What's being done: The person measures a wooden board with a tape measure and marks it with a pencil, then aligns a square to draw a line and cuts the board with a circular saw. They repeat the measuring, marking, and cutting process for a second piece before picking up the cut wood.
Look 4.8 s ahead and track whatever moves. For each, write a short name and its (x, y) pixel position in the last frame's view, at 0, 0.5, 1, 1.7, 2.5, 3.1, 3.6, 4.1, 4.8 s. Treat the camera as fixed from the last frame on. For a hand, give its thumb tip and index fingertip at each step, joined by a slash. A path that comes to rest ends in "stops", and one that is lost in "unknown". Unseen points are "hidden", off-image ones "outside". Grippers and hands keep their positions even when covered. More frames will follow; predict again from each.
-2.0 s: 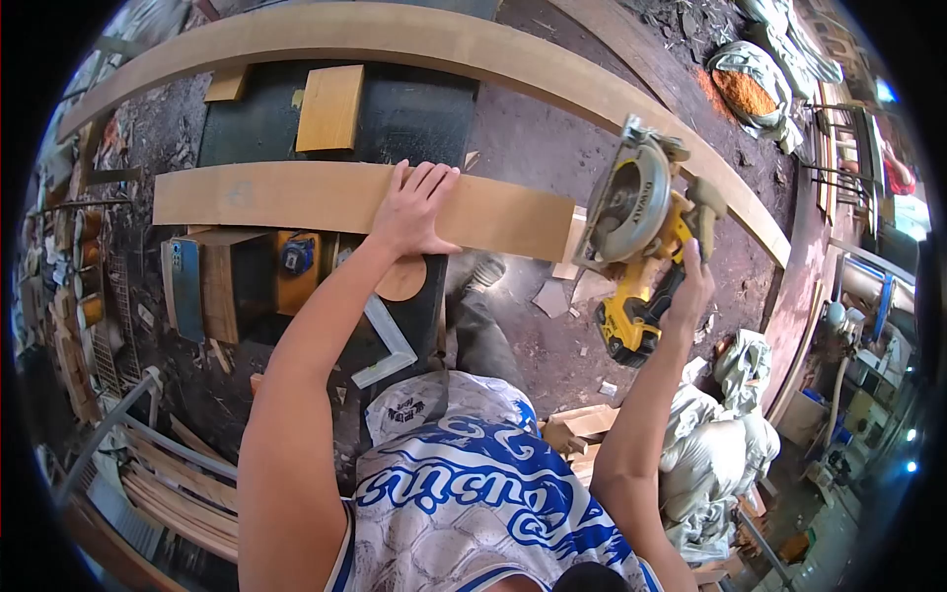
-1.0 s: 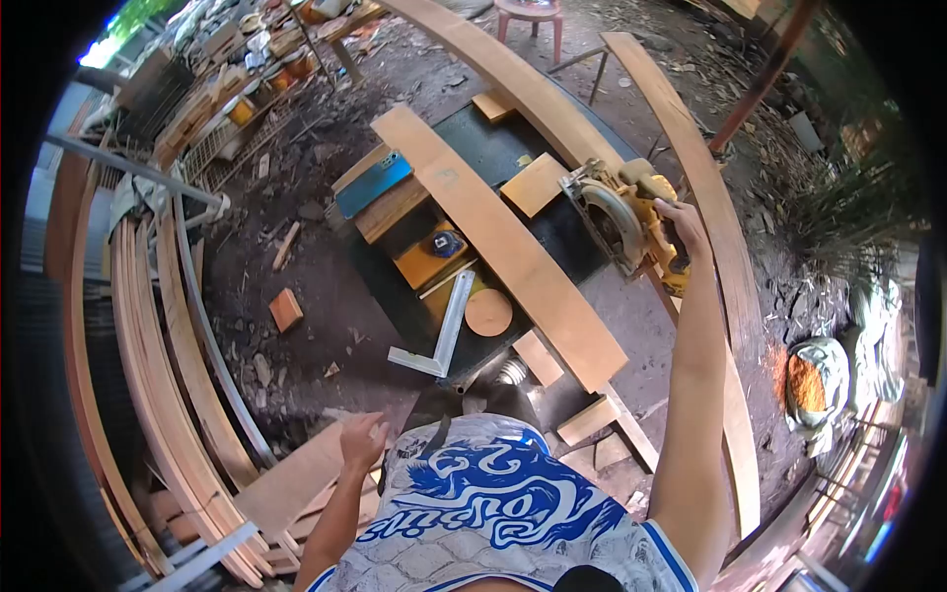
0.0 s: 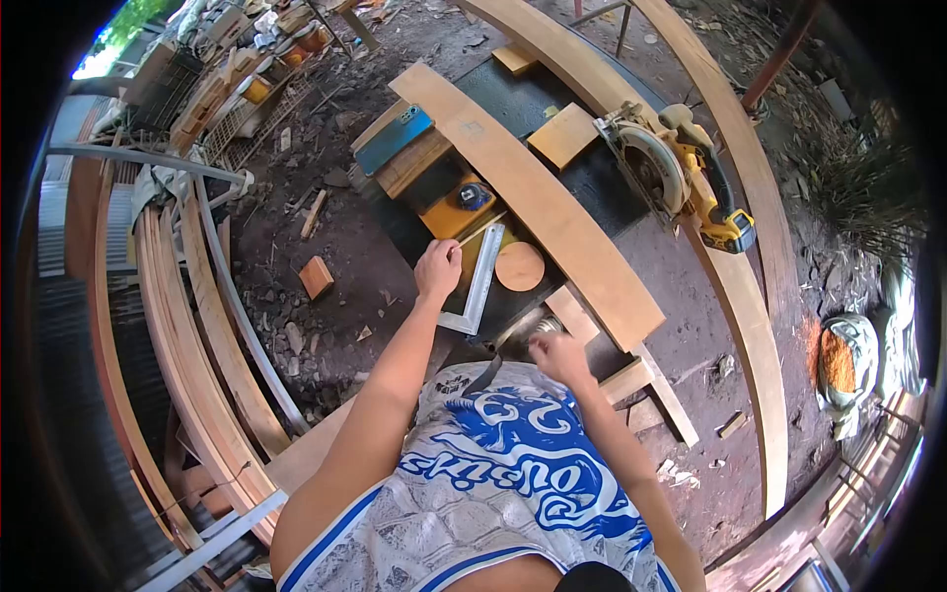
blue tape measure with yellow tape: (472, 195) (472, 195) (480, 199) (537, 353) (561, 364) (686, 451) (639, 290) (636, 281) (684, 347)
wooden pencil: (481, 228) (490, 225) (498, 218) (495, 282) stops
left hand: (458, 246)/(455, 241) (468, 236)/(464, 230) (485, 205)/(479, 175) (549, 354)/(558, 333) (560, 370)/(576, 368) (430, 111)/(448, 116) (504, 170)/(494, 154) (498, 157)/(487, 137) (506, 159)/(503, 140)
right hand: (534, 345)/(533, 338) (537, 326)/(539, 321) (537, 340)/(539, 332) (536, 364)/(559, 308) (553, 384)/(579, 318) (674, 452)/(678, 435) (626, 288)/(631, 275) (618, 277)/(625, 267) (676, 342)/(680, 338)

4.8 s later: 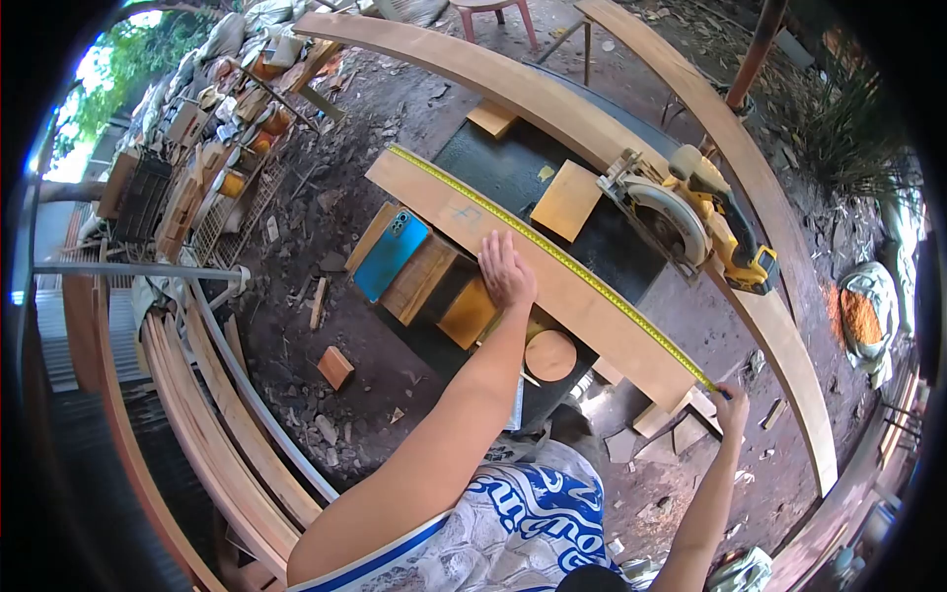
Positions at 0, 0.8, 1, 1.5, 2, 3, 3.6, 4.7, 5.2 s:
blue tape measure with yellow tape: (724, 392) (719, 389) (718, 387) (717, 388) (718, 390) (712, 389) (708, 409) (689, 365) (688, 364)
left hand: (514, 248)/(507, 228) (522, 245)/(513, 230) (521, 246)/(513, 230) (578, 291)/(574, 283) (594, 280)/(579, 279) (595, 282)/(579, 278) (596, 282)/(580, 279) (596, 283)/(581, 277) (600, 281)/(612, 272)
right hand: (716, 392)/(719, 384) (716, 386)/(718, 378) (712, 380)/(717, 377) (713, 381)/(718, 383) (716, 382)/(719, 384) (711, 383)/(714, 382) (706, 403)/(706, 397) (690, 356)/(690, 355) (691, 354)/(690, 356)

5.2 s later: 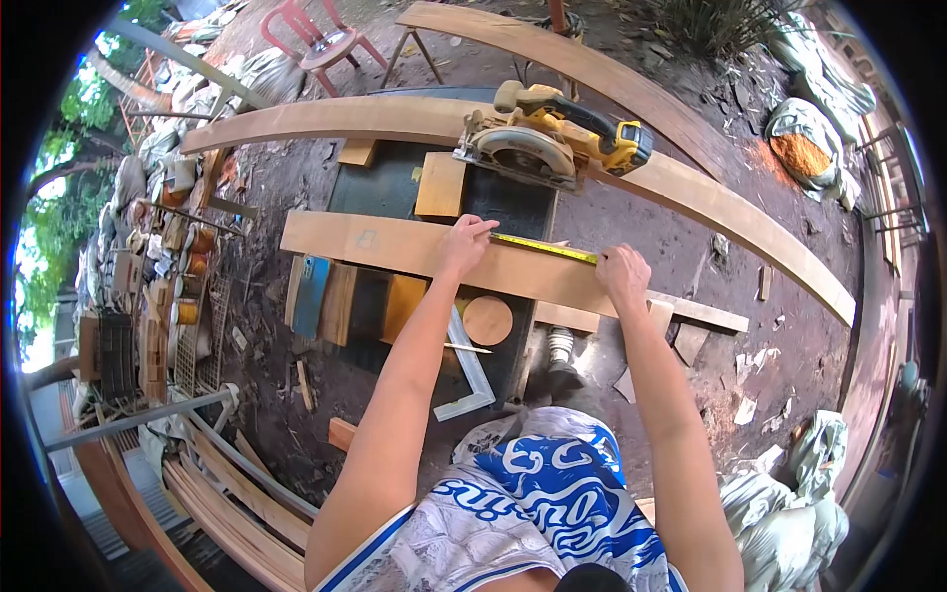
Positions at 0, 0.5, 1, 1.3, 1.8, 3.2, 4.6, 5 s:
blue tape measure with yellow tape: (608, 262) (609, 262) (607, 260) (610, 260) (655, 274) (651, 276) (486, 216) (486, 216)
wooden pencil: (468, 348) (468, 348) (468, 348) (468, 348) (468, 348) (468, 348) (432, 344) (540, 309)
left hand: (487, 232)/(494, 221) (489, 234)/(496, 229) (490, 235)/(497, 227) (491, 235)/(497, 228) (491, 234)/(497, 229) (484, 236)/(488, 221) (455, 373)/(453, 376) (495, 256)/(471, 239)
right hand: (605, 251)/(606, 254) (606, 251)/(607, 254) (604, 250)/(606, 252) (609, 250)/(609, 251) (650, 265)/(652, 262) (644, 270)/(650, 263) (462, 352)/(459, 345) (556, 325)/(553, 318)

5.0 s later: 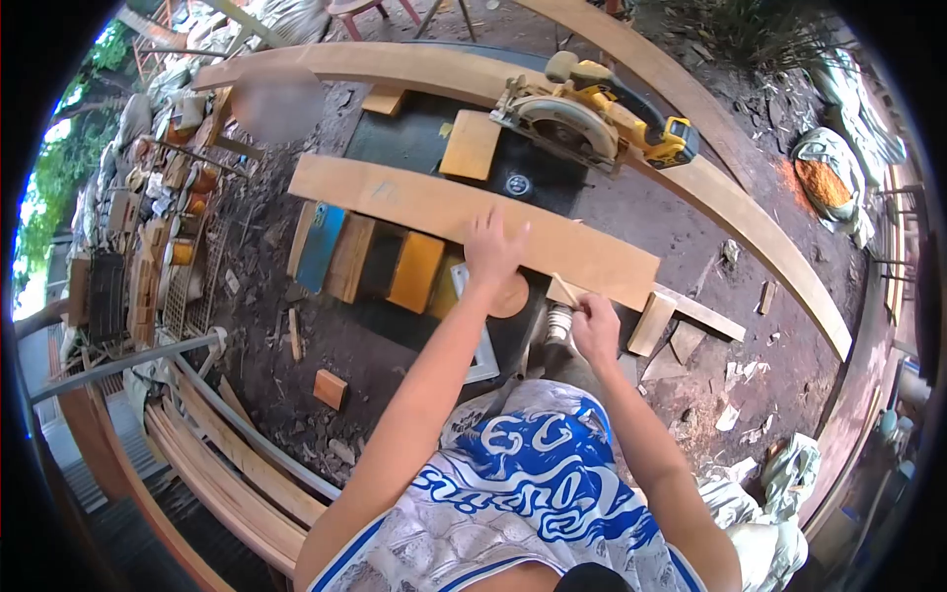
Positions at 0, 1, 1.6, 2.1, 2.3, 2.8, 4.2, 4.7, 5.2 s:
blue tape measure with yellow tape: (518, 185) (558, 326) (536, 306) (469, 227) (468, 220) (474, 193) (480, 195) (485, 231) (472, 235)
wooden pencil: (568, 292) (618, 315) (611, 303) (680, 294) (676, 277) (679, 248) (698, 253) (680, 284) (678, 304)
left hand: (525, 228)/(501, 207) (547, 300)/(562, 307) (560, 315)/(576, 293) (483, 226)/(476, 222) (478, 220)/(470, 216) (491, 193)/(478, 188) (494, 195)/(476, 185) (497, 225)/(486, 215) (484, 237)/(472, 231)
right hand: (577, 308)/(575, 301) (581, 334)/(579, 320) (575, 317)/(571, 320) (656, 298)/(652, 303) (654, 284)/(652, 288) (663, 255)/(664, 262) (678, 251)/(670, 257) (663, 287)/(658, 291) (648, 301)/(653, 299)

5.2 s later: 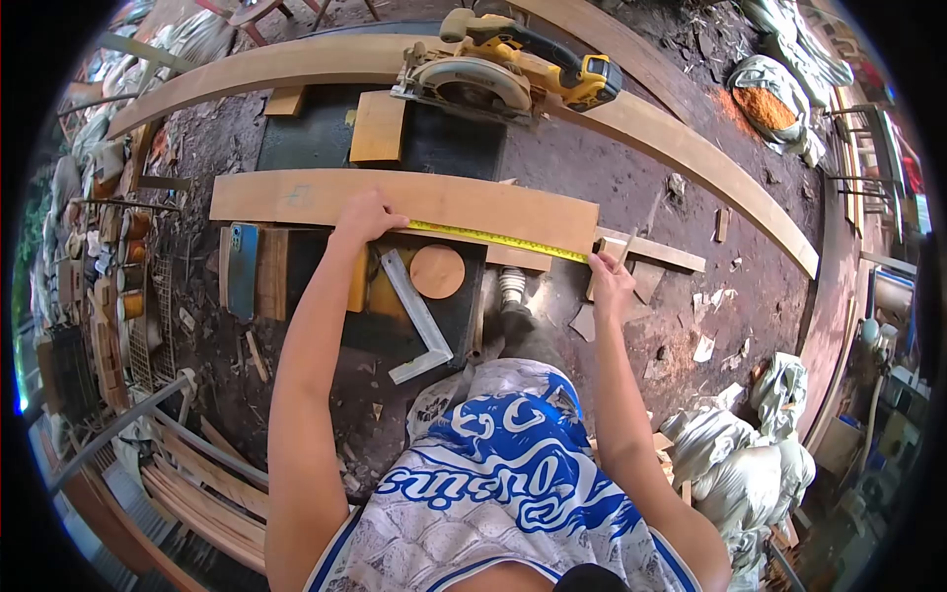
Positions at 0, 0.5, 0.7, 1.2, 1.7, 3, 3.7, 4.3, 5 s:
blue tape measure with yellow tape: (391, 221) (385, 224) (387, 226) (391, 226) (392, 228) (399, 276) (378, 316) stops
wooden pencil: (626, 250) (635, 227) (628, 233) (476, 227) (471, 229) (557, 269) (605, 359) (601, 333) (614, 333)
short rectangular wood offcut: (518, 258) (518, 258) (518, 258) (518, 258) (518, 258) (518, 258) (518, 258) (518, 258) (594, 275)
left hand: (404, 219)/(391, 216) (396, 223)/(383, 218) (392, 223)/(382, 214) (392, 225)/(381, 217) (393, 224)/(380, 215) (412, 279)/(399, 241) (519, 342)/(519, 324) (552, 280)/(556, 252) (621, 280)/(606, 244)
right hand: (594, 251)/(598, 248) (612, 247)/(604, 254) (604, 223)/(590, 223) (441, 222)/(437, 219) (439, 224)/(437, 220) (536, 236)/(531, 222) (603, 362)/(601, 359) (600, 323)/(596, 321) (615, 327)/(612, 324)

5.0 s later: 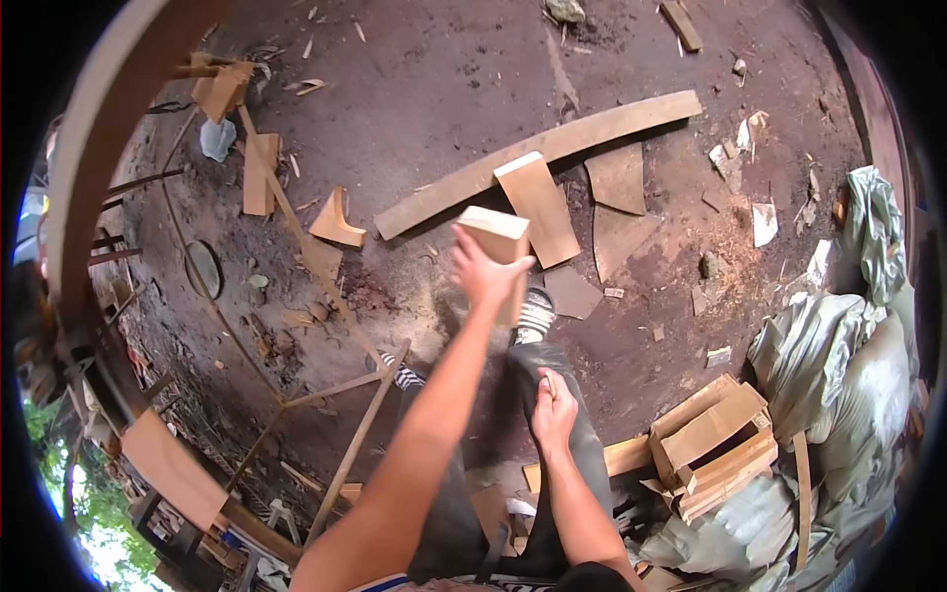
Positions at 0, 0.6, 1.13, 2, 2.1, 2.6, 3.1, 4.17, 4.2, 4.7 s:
wooden pencil: (550, 388) (218, 478) (130, 479) (159, 552) (157, 571) outside outside outside outside (155, 550)
wide light wooden board: (188, 395) (188, 395) (180, 412) (177, 409) (173, 411) (152, 459) stops
short rectangular wood offcut: (497, 259) (571, 258) stops
metal try square: (247, 550) (247, 550) (247, 550) (247, 550) (247, 550) (244, 548) (220, 571) (154, 483) stops
left hand: (528, 258)/(449, 220) outside outside (194, 551)/(160, 531) (195, 557)/(162, 539) outside/(246, 586) outside (174, 548)/(150, 544) stops
right hand: (547, 378)/(542, 368) (194, 507)/(222, 444) (142, 507)/(158, 475) (147, 516)/(186, 495) (129, 517)/(177, 489) outside outside (174, 582)/(193, 582) (174, 582)/(193, 582) (162, 552)/(171, 543)

